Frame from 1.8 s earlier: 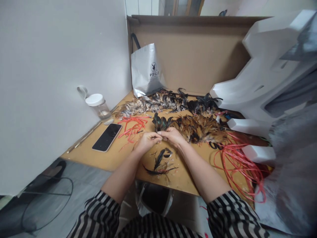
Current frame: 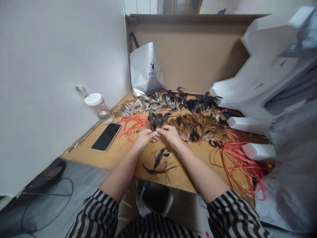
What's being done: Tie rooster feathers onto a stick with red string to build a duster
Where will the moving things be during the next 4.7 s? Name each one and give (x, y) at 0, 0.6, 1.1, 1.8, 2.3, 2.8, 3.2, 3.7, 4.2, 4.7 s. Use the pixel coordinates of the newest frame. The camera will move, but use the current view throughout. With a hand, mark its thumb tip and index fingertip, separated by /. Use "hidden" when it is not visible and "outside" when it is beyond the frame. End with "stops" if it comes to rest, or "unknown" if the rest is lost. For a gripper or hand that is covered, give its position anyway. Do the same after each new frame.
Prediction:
small dark green-black feather bundle: (157, 121) (156, 122) (154, 120) (156, 123) (156, 122) (157, 122) (154, 120) (151, 120) (140, 114) (103, 114)
left hand: (159, 132)/(158, 135) (158, 133)/(158, 136) (157, 131)/(157, 133) (158, 134)/(159, 136) (158, 133)/(159, 135) (159, 133)/(158, 136) (157, 131)/(156, 133) (156, 131)/(155, 132) (148, 125)/(148, 127) (115, 123)/(117, 125)
right hand: (157, 129)/(160, 133) (157, 129)/(159, 133) (158, 129)/(159, 130) (158, 131)/(160, 132) (160, 128)/(160, 131) (157, 130)/(159, 131) (156, 130)/(157, 130) (155, 133)/(156, 132) (157, 133)/(156, 130) (140, 137)/(138, 137)

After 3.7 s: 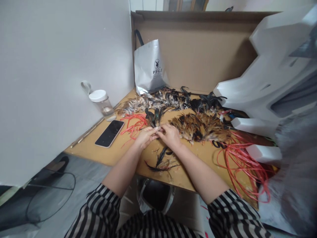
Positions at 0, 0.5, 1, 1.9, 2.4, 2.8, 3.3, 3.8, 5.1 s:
small dark green-black feather bundle: (155, 118) (144, 111) (108, 110) (146, 119) (162, 123) (159, 120) (167, 125) (177, 134) (165, 123)
short piece of red string: hidden hidden (139, 129) (156, 134) (168, 133) (163, 130) (162, 135) (164, 134) (160, 135)
left hand: (159, 129)/(158, 130) (151, 122)/(151, 125) (119, 120)/(121, 121) (149, 132)/(147, 134) (163, 134)/(163, 135) (160, 131)/(160, 134) (165, 139)/(163, 142) (166, 139)/(164, 144) (162, 134)/(162, 138)
right hand: (158, 131)/(159, 130) (160, 131)/(159, 128) (143, 134)/(141, 134) (165, 132)/(165, 134) (174, 130)/(172, 131) (169, 131)/(168, 132) (165, 133)/(164, 135) (166, 132)/(165, 133) (162, 137)/(163, 140)

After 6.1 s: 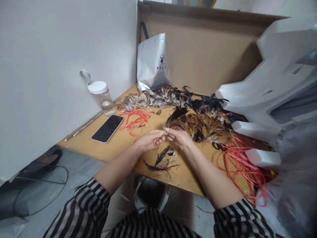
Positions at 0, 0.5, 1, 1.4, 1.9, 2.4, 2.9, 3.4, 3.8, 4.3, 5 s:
small dark green-black feather bundle: (174, 119) (169, 123) (165, 125) (163, 127) stops
short piece of red string: (165, 132) (165, 134) (165, 138) (165, 138) (163, 139) stops
left hand: (164, 134)/(166, 135) (162, 133)/(162, 137) (165, 134)/(166, 137) (168, 139)/(164, 141) (166, 143)/(164, 140) stops
right hand: (165, 130)/(171, 133) (166, 133)/(174, 136) (162, 137)/(170, 139) (164, 141)/(166, 143) (164, 137)/(166, 141) (166, 140)/(163, 137) (167, 140)/(166, 141) (166, 142)/(164, 141) (166, 142)/(165, 142) (166, 140)/(164, 136) (166, 141)/(165, 143)

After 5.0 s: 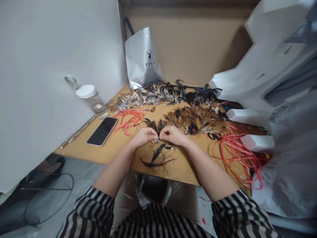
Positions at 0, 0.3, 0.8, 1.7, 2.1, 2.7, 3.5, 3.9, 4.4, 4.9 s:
short piece of red string: (158, 137) (158, 137) (157, 136) (155, 135) (155, 135) (155, 135) (154, 135) (155, 136) (154, 135) (154, 132)
left hand: (160, 137)/(157, 137) (159, 137)/(157, 136) (159, 140)/(157, 137) (154, 137)/(157, 137) (154, 136)/(156, 137) (154, 136)/(155, 137) (153, 137)/(154, 138) (150, 138)/(152, 140) (150, 137)/(151, 138) (152, 134)/(152, 134)
right hand: (160, 138)/(160, 139) (160, 138)/(160, 140) (158, 135)/(156, 136) (157, 137)/(156, 138) (157, 136)/(156, 137) (157, 137)/(156, 138) (159, 137)/(157, 137) (160, 137)/(159, 137) (161, 136)/(159, 137) (160, 131)/(159, 131)

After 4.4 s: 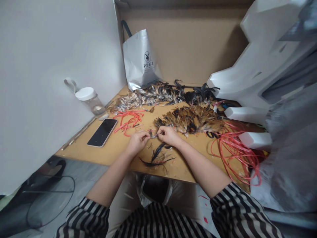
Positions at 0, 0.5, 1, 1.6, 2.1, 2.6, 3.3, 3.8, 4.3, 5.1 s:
small dark green-black feather bundle: (158, 126) (157, 126) (166, 109) (163, 112) (160, 113) (162, 115) (162, 115) (164, 115) (163, 112) (162, 113)
left hand: (149, 137)/(151, 138) (151, 134)/(151, 134) (161, 122)/(160, 121) (164, 120)/(161, 123) (160, 123)/(159, 126) (163, 124)/(161, 126) (163, 127)/(161, 128) (165, 127)/(163, 128) (164, 124)/(162, 125) (164, 124)/(160, 124)
right hand: (160, 136)/(158, 137) (159, 131)/(157, 131) (166, 119)/(165, 119) (164, 122)/(165, 124) (161, 124)/(163, 126) (163, 121)/(165, 124) (163, 122)/(165, 125) (165, 120)/(166, 123) (164, 121)/(165, 122) (163, 123)/(165, 125)

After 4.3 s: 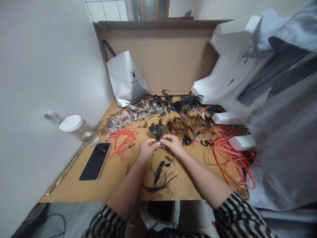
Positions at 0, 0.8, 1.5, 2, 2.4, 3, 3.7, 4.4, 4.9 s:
small dark green-black feather bundle: (158, 131) (157, 131) (157, 134) (157, 132) (157, 134) (157, 131) (152, 132) (154, 132) (176, 112)
right hand: (160, 141)/(162, 141) (160, 142)/(162, 143) (160, 144)/(161, 145) (160, 141)/(162, 142) (160, 142)/(161, 143) (159, 144)/(161, 144) (157, 145)/(159, 146) (157, 145)/(159, 145) (177, 124)/(178, 124)

